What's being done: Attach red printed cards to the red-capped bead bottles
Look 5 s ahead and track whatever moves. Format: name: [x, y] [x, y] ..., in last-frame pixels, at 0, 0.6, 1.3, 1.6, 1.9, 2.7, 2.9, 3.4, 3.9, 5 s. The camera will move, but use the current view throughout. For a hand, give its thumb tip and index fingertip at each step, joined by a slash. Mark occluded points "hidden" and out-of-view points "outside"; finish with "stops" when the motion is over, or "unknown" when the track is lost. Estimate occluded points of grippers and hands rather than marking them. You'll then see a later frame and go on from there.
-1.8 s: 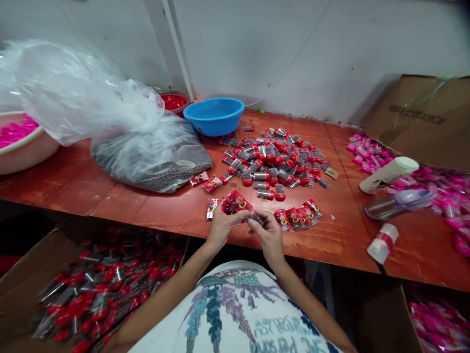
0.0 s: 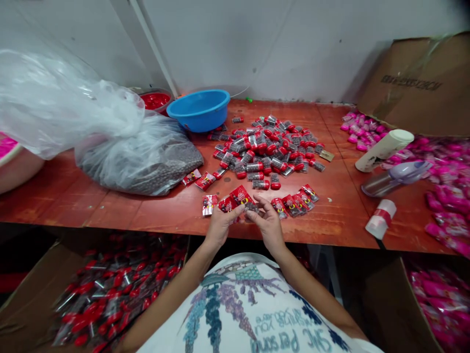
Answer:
stack of red printed cards: [228, 203] [241, 208] [228, 209] [222, 209] [217, 209] [216, 206] [216, 204] [215, 204] [217, 204] [237, 212]
red-capped bead bottle: [248, 200] [259, 206] [273, 208] [273, 208] [273, 208] [273, 208] [273, 208] [273, 208] [273, 208] hidden
red-capped bead bottle: [261, 184] [261, 184] [261, 184] [256, 185] [247, 187] [234, 210] [241, 210] [243, 209] [243, 209] [285, 199]
left hand: [245, 206]/[241, 201] [254, 209]/[252, 204] [236, 206]/[231, 202] [224, 201]/[220, 200] [217, 199]/[216, 198] [222, 198]/[218, 197] [223, 198]/[219, 197] [231, 203]/[225, 199] [235, 208]/[229, 197] [245, 211]/[242, 199]
right hand: [249, 213]/[253, 196] [265, 213]/[266, 208] [245, 206]/[240, 198] [249, 188]/[256, 183] [245, 198]/[245, 194] [240, 219]/[233, 206] [242, 217]/[237, 202] [244, 217]/[239, 202] [244, 219]/[241, 203] [282, 202]/[284, 198]

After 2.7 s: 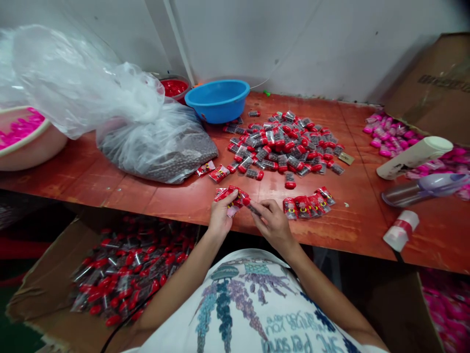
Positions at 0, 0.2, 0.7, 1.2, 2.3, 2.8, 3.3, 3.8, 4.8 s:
stack of red printed cards: [232, 199] [233, 197] [233, 197] [235, 197] [252, 207] [246, 200] [240, 199] [241, 200] [244, 202]
red-capped bead bottle: [250, 205] [256, 205] [258, 205] [258, 205] [299, 199] [289, 207] [289, 207] hidden hidden
red-capped bead bottle: [289, 180] [289, 180] [289, 180] [289, 180] [289, 180] [289, 180] [281, 182] [267, 194] [270, 204]
left hand: [239, 192]/[235, 190] [241, 192]/[236, 190] [250, 197]/[243, 194] [254, 203]/[247, 191] [261, 207]/[257, 195] [256, 198]/[250, 192] [244, 197]/[239, 193] [250, 198]/[245, 195] [251, 193]/[247, 191]
right hand: [256, 215]/[250, 201] [259, 213]/[255, 197] [261, 213]/[258, 197] [262, 215]/[259, 199] [299, 202]/[301, 197] [263, 200]/[256, 191] [284, 184]/[278, 177] [254, 200]/[259, 193] [267, 208]/[262, 202]

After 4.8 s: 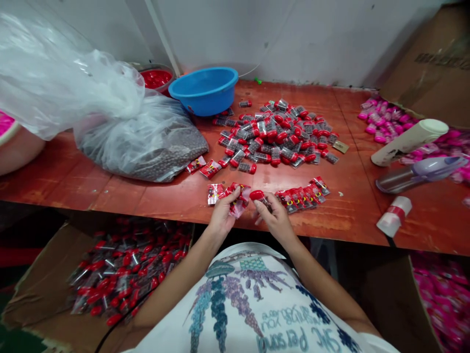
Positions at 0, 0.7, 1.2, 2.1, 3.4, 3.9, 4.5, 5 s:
stack of red printed cards: [235, 198] [232, 195] [235, 195] [233, 194] [246, 205] [229, 200] [216, 202] [224, 201]
red-capped bead bottle: [261, 199] [256, 199] [259, 203] [253, 201] [273, 194] [279, 201] [279, 201] hidden
red-capped bead bottle: [248, 168] [248, 168] [248, 168] [248, 168] [248, 168] [248, 168] [247, 179] [249, 197]
left hand: [241, 189]/[238, 187] [252, 198]/[246, 195] [252, 204]/[247, 193] [251, 203]/[245, 195] [257, 201]/[255, 196] [237, 195]/[233, 190] [218, 187]/[220, 188] [222, 186]/[223, 186]
right hand: [257, 203]/[253, 197] [252, 207]/[254, 192] [255, 208]/[258, 200] [257, 208]/[256, 198] [281, 202]/[281, 190] [243, 196]/[238, 187] [243, 188]/[240, 184] [250, 203]/[246, 192]

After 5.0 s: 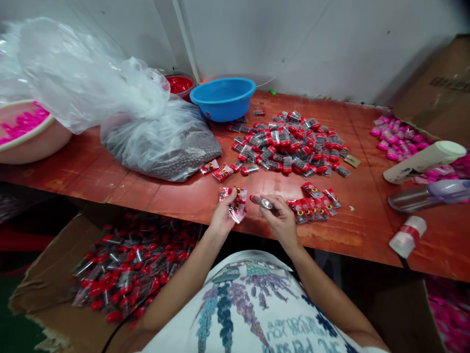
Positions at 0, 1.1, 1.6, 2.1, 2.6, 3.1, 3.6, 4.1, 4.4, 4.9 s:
stack of red printed cards: [237, 204] [238, 199] [237, 200] [237, 199] [243, 201] [245, 201] [267, 211] [291, 220] [313, 238] [334, 262]
red-capped bead bottle: [262, 203] [260, 201] [261, 203] [258, 207] [258, 205] [256, 198] [286, 203] hidden hidden hidden
bunch of carded bead bottles: [314, 206] [314, 206] [314, 206] [314, 206] [314, 206] [314, 206] [314, 206] [310, 201] [327, 232] hidden
left hand: [237, 190]/[237, 190] [247, 195]/[243, 192] [251, 199]/[246, 195] [254, 208]/[249, 201] [261, 209]/[257, 201] [259, 202]/[255, 198] [280, 212]/[275, 205] [299, 221]/[295, 193] [314, 248]/[322, 222] [351, 280]/[342, 245]
right hand: [264, 208]/[261, 198] [266, 205]/[268, 201] [267, 206]/[269, 203] [262, 210]/[265, 208] [264, 208]/[265, 206] [268, 210]/[269, 194] [294, 213]/[292, 202] [305, 209]/[307, 188] [328, 247]/[329, 225] [355, 285]/[351, 277]

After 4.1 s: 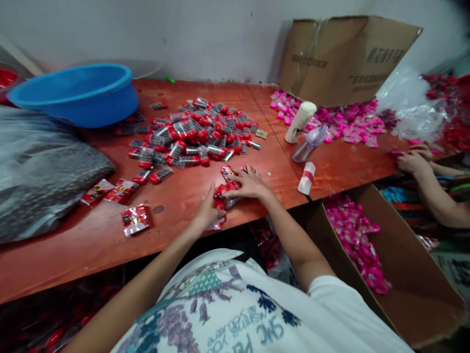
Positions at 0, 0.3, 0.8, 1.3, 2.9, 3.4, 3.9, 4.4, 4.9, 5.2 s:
stack of red printed cards: [219, 213] [244, 219] [262, 231] [182, 214] [156, 224] [157, 225] [160, 221] [146, 216] [137, 215] [140, 213]
bunch of carded bead bottles: [232, 186] [254, 207] hidden hidden hidden hidden hidden hidden hidden hidden
red-capped bead bottle: hidden hidden hidden hidden [198, 192] [199, 199] [172, 214] [162, 218] [164, 216] [166, 217]
left hand: [225, 210]/[216, 184] [246, 227]/[247, 200] [274, 238]/[266, 212] [187, 207]/[193, 207] [161, 211]/[156, 212] [157, 210]/[151, 210] [161, 206]/[157, 207] [155, 206]/[152, 205] [162, 214]/[156, 208] [166, 214]/[159, 210]
right hand: [227, 196]/[226, 175] [253, 221]/[251, 201] [282, 239]/[279, 234] [191, 217]/[188, 220] [196, 198]/[201, 186] [203, 205]/[201, 197] [183, 220]/[176, 206] [177, 226]/[167, 213] [179, 223]/[181, 207] [179, 222]/[177, 210]

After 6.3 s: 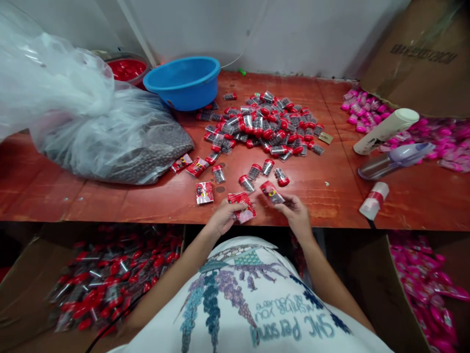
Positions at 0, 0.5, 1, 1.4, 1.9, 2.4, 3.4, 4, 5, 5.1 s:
stack of red printed cards: [241, 206] [240, 205] [245, 207] [260, 202] [252, 205] [226, 203] [220, 196] [219, 198] [240, 205] [241, 207]
red-capped bead bottle: [272, 193] [288, 193] [292, 195] [276, 199] [313, 198] [308, 197] stops
red-capped bead bottle: [246, 183] [246, 183] [246, 183] [246, 183] [246, 183] [247, 183] [236, 200] [234, 199] [259, 199] [278, 195]
left hand: [251, 205]/[250, 196] [245, 203]/[244, 199] [255, 205]/[252, 202] [277, 205]/[271, 195] [258, 203]/[257, 198] [232, 199]/[227, 197] [232, 194]/[225, 190] [235, 197]/[229, 192] [254, 205]/[250, 195] [251, 203]/[248, 193]
right hand: [277, 205]/[279, 197] [289, 205]/[294, 190] [297, 207]/[296, 197] [277, 214]/[281, 200] [301, 207]/[304, 198] [247, 190]/[244, 184] [243, 202]/[238, 195] [242, 205]/[239, 196] [265, 208]/[262, 196] [281, 205]/[281, 194]

